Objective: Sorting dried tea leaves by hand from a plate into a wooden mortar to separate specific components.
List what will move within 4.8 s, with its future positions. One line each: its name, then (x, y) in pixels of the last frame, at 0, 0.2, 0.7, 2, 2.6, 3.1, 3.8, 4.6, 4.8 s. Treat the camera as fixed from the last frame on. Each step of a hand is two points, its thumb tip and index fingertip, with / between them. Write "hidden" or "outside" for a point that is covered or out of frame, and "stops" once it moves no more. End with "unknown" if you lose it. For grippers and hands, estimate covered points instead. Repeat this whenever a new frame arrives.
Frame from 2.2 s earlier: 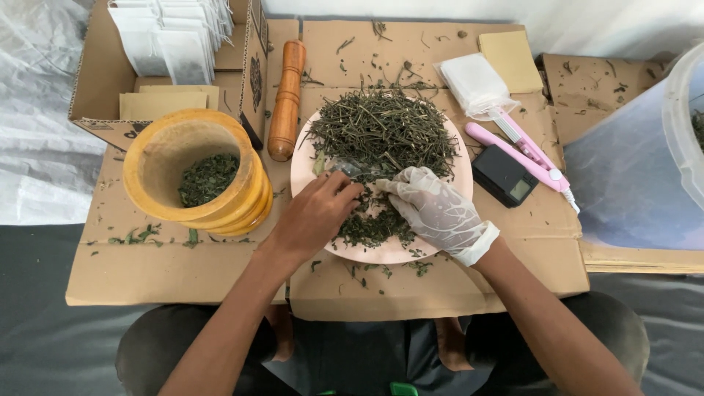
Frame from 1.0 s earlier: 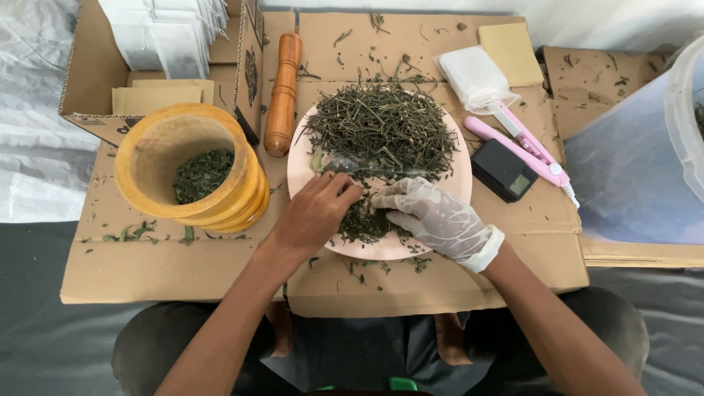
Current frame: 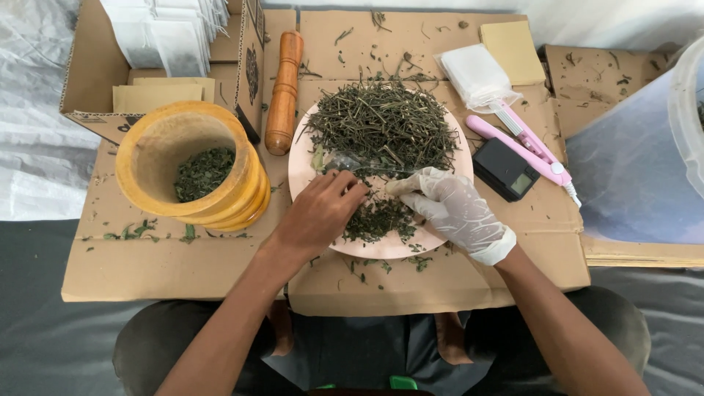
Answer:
small pile of dried tea leaf fragments: (377, 219) (365, 220) (357, 220) hidden (352, 219) (351, 222) (343, 221) (353, 224) (351, 227)
left hand: (361, 197)/(358, 199) (351, 191)/(350, 191) (347, 192)/(348, 191) (343, 203)/(342, 211) (322, 196)/(334, 186) (309, 194)/(329, 186) (300, 189)/(327, 169) (320, 194)/(331, 191) (329, 200)/(335, 202)
right hand: (400, 202)/(388, 192) (389, 211)/(376, 200) (393, 219)/(375, 209) (159, 145)/(145, 126) (356, 187)/(345, 182) (354, 199)/(343, 185) (350, 194)/(326, 187) (383, 218)/(344, 200) (384, 228)/(344, 211)

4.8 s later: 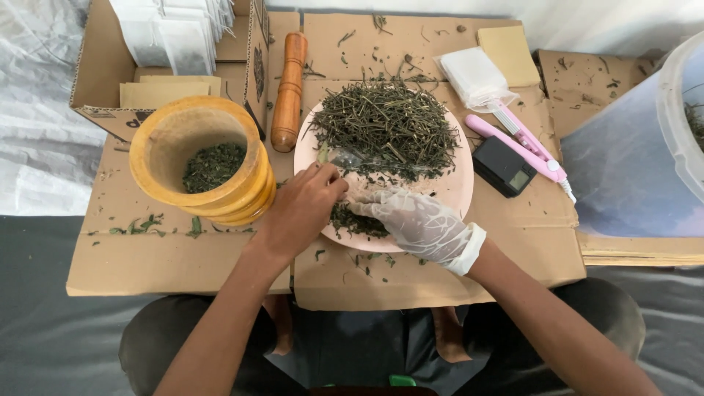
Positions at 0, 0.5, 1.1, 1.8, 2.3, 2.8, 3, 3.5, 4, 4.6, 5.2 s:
small pile of dried tea leaf fragments: (357, 221) (362, 222) (374, 218) (361, 218) (360, 219) (377, 219) (386, 220) (384, 219) (382, 214) (366, 216) (366, 216)
left hand: (335, 195)/(340, 198) (342, 196)/(342, 194) (346, 182)/(342, 185) (346, 187)/(340, 186) (351, 193)/(348, 192) (368, 198)/(366, 197) (382, 201)/(380, 196) (376, 197)/(372, 199) (367, 183)/(358, 184) (353, 166)/(351, 152) (340, 173)/(329, 174)
right hand: (389, 222)/(349, 206) (391, 229)/(366, 210) (381, 166)/(379, 168) (379, 227)/(366, 204) (376, 227)/(362, 212) (389, 212)/(388, 197) (386, 211)/(385, 194) (388, 210)/(386, 196) (400, 194)/(399, 177) (386, 157)/(380, 150) (201, 148)/(183, 138)

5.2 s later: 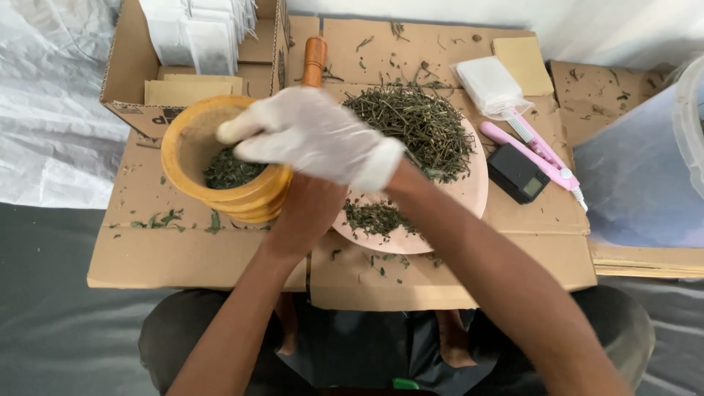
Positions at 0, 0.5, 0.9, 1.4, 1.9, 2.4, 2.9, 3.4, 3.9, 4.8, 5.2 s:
small pile of dried tea leaf fragments: (376, 218) (376, 218) (376, 218) (376, 218) (376, 218) (376, 218) (377, 218) (392, 220) (394, 219) (386, 218) (376, 217)
left hand: (356, 175)/(344, 175) (360, 187)/(351, 186) (361, 185)/(353, 187) (361, 186)/(353, 187) (336, 182)/(356, 181) (367, 193)/(360, 194) (370, 192)/(364, 193) (377, 198)/(374, 195) stops
right hand: (231, 145)/(213, 135) (417, 201)/(410, 189) (411, 208)/(417, 201) (412, 201)/(419, 199) (298, 121)/(302, 138) (355, 121)/(339, 115) (391, 216)/(392, 205) (396, 198)/(394, 197) (389, 164)/(388, 172) (397, 210)/(395, 201) (392, 220)/(395, 205)

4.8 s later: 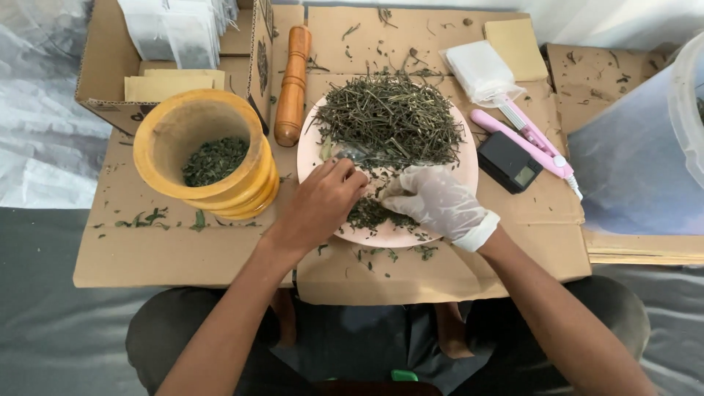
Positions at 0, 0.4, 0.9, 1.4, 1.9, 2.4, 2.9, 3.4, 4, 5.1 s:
small pile of dried tea leaf fragments: (374, 213) (366, 212) (380, 215) (383, 212) (383, 212) (374, 213) (351, 213) (372, 217) (387, 214) (387, 214)
left hand: (366, 191)/(360, 190) (363, 190)/(357, 189) (373, 196)/(374, 193) (367, 185)/(360, 183) (357, 183)/(348, 185) (347, 195)/(346, 191) (348, 186)/(353, 182) (346, 184)/(347, 181) (343, 188)/(345, 185) (334, 189)/(331, 203)
right hand: (385, 205)/(383, 196) (382, 215)/(386, 200) (380, 198)/(385, 189) (368, 153)/(368, 153) (353, 120)/(347, 118) (406, 223)/(403, 195) (347, 226)/(341, 185) (364, 204)/(364, 210) (391, 159)/(388, 151) (173, 129)/(170, 113)

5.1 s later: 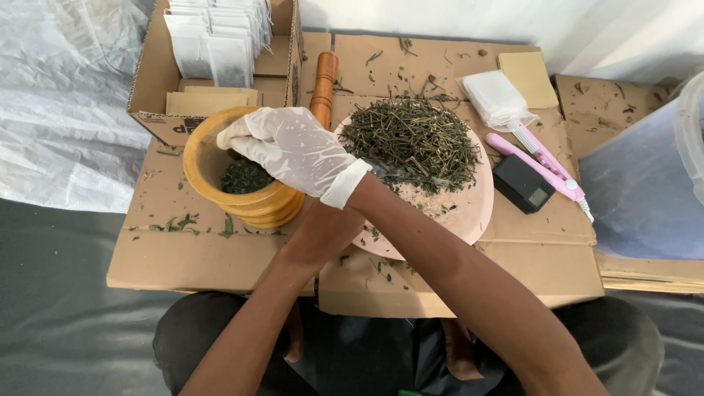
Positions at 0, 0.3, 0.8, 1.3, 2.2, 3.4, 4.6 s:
left hand: (355, 202)/(351, 215) (360, 202)/(357, 209) (355, 200)/(364, 191) (380, 196)/(377, 197) (378, 193)/(372, 195) (369, 175)/(368, 179) (395, 222)/(396, 220)
right hand: (223, 139)/(219, 124) (220, 153)/(218, 133) (440, 151)/(432, 124) (396, 202)/(400, 196) (390, 203)/(393, 190) (396, 197)/(393, 193) (410, 240)/(403, 211)

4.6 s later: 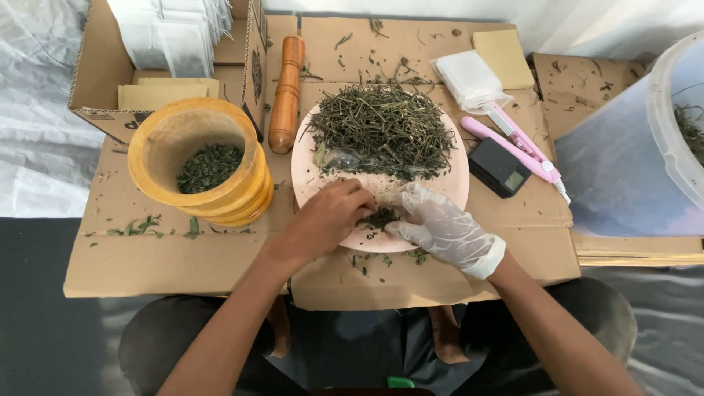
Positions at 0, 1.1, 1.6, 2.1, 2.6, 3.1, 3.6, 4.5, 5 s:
small pile of dried tea leaf fragments: (381, 218) (389, 214) (389, 214) (389, 214) (389, 214) (396, 210) (383, 223) (383, 216) (383, 216)
left hand: (368, 214)/(370, 212) (340, 180)/(337, 181) (342, 180)/(338, 184) (343, 181)/(338, 185) (341, 180)/(338, 185) (343, 179)/(338, 183) (341, 179)/(337, 183) (342, 188)/(335, 193) (340, 188)/(335, 191)
right hand: (383, 232)/(376, 202) (391, 198)/(381, 187) (404, 186)/(404, 170) (411, 190)/(402, 182) (412, 181)/(403, 170) (428, 179)/(409, 177) (389, 234)/(371, 211) (320, 114)/(315, 100) (327, 121)/(311, 112)

